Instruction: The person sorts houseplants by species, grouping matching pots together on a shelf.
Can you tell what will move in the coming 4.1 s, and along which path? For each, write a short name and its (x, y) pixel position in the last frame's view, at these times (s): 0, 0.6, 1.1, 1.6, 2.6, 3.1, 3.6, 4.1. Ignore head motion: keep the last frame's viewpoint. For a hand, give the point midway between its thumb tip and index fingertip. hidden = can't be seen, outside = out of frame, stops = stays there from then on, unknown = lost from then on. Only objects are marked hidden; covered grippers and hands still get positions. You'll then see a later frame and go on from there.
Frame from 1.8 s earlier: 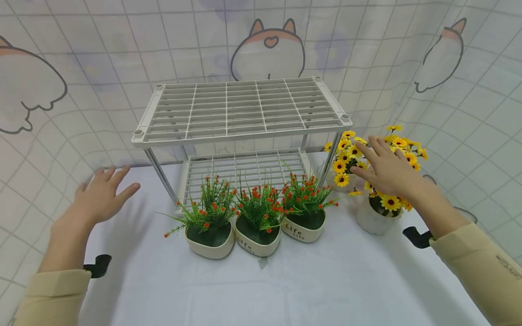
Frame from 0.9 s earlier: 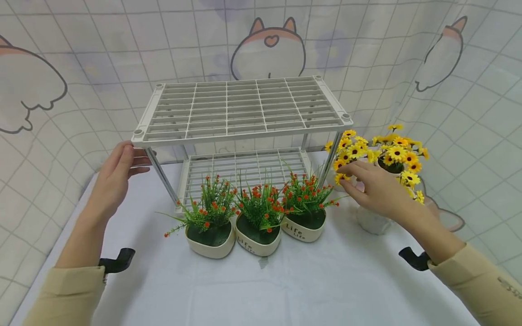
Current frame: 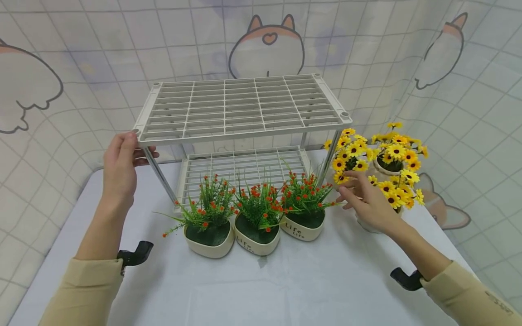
cream pot with grass and red flowers: (303, 216) (303, 216) (304, 217) (303, 216) (307, 212) (312, 198) (319, 186) (319, 181)
left hand: (144, 138) (140, 133) stops
right hand: (335, 183) (322, 208) (315, 211) (307, 212) (311, 209) (316, 198) (324, 185) (323, 178)

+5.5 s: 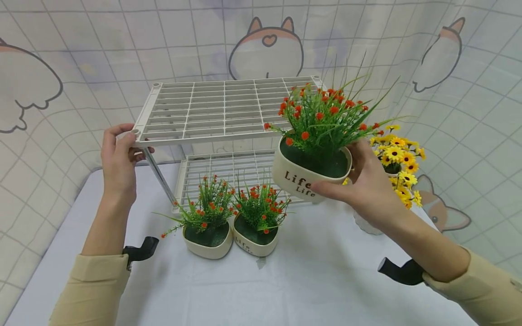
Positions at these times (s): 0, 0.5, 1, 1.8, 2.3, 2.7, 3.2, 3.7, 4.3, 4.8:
cream pot with grass and red flowers: (315, 160) (302, 148) (271, 126) (224, 101) (198, 95) (186, 94) stops
right hand: (317, 158) (306, 147) (279, 133) (236, 109) (213, 103) (201, 102) (203, 108) (205, 110) (210, 112) (224, 128)

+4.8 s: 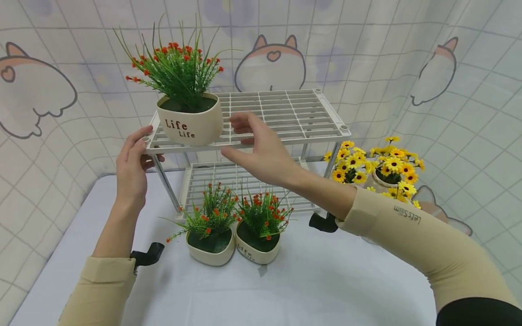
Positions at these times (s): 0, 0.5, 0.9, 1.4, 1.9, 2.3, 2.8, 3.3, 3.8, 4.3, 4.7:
right hand: (227, 136) (249, 150) (263, 162) (272, 165) (274, 168) (283, 169) (297, 177) (320, 193) (343, 216) (334, 228) (309, 235)

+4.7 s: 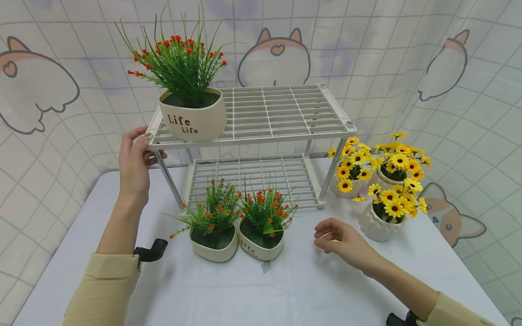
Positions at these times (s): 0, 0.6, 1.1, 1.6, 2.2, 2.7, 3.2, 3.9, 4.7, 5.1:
cream pot with grass and red flowers: (262, 235) (262, 235) (262, 234) (262, 234) (271, 230) (289, 218) (297, 212) (298, 198) (298, 178) (297, 159)
right hand: (312, 232) (278, 232) (264, 229) (262, 229) (275, 227) (292, 217) (301, 213) (302, 197) (302, 181) (300, 162)

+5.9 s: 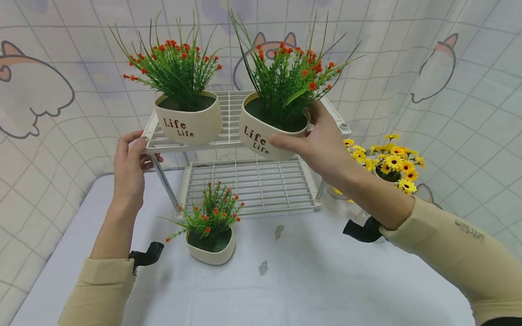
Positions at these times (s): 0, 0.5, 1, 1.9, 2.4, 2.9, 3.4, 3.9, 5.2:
cream pot with grass and red flowers: (276, 115) (264, 107) (260, 106) stops
right hand: (281, 119) (270, 114) (271, 118) (269, 118) (279, 124) (270, 155) (253, 191) (238, 212) (220, 221)

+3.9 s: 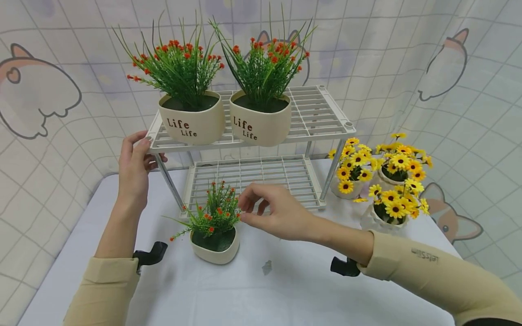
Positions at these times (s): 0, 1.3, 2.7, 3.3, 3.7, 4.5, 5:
right hand: (241, 212) (224, 221) (224, 236) (223, 235) (231, 229) (225, 228) (225, 232)

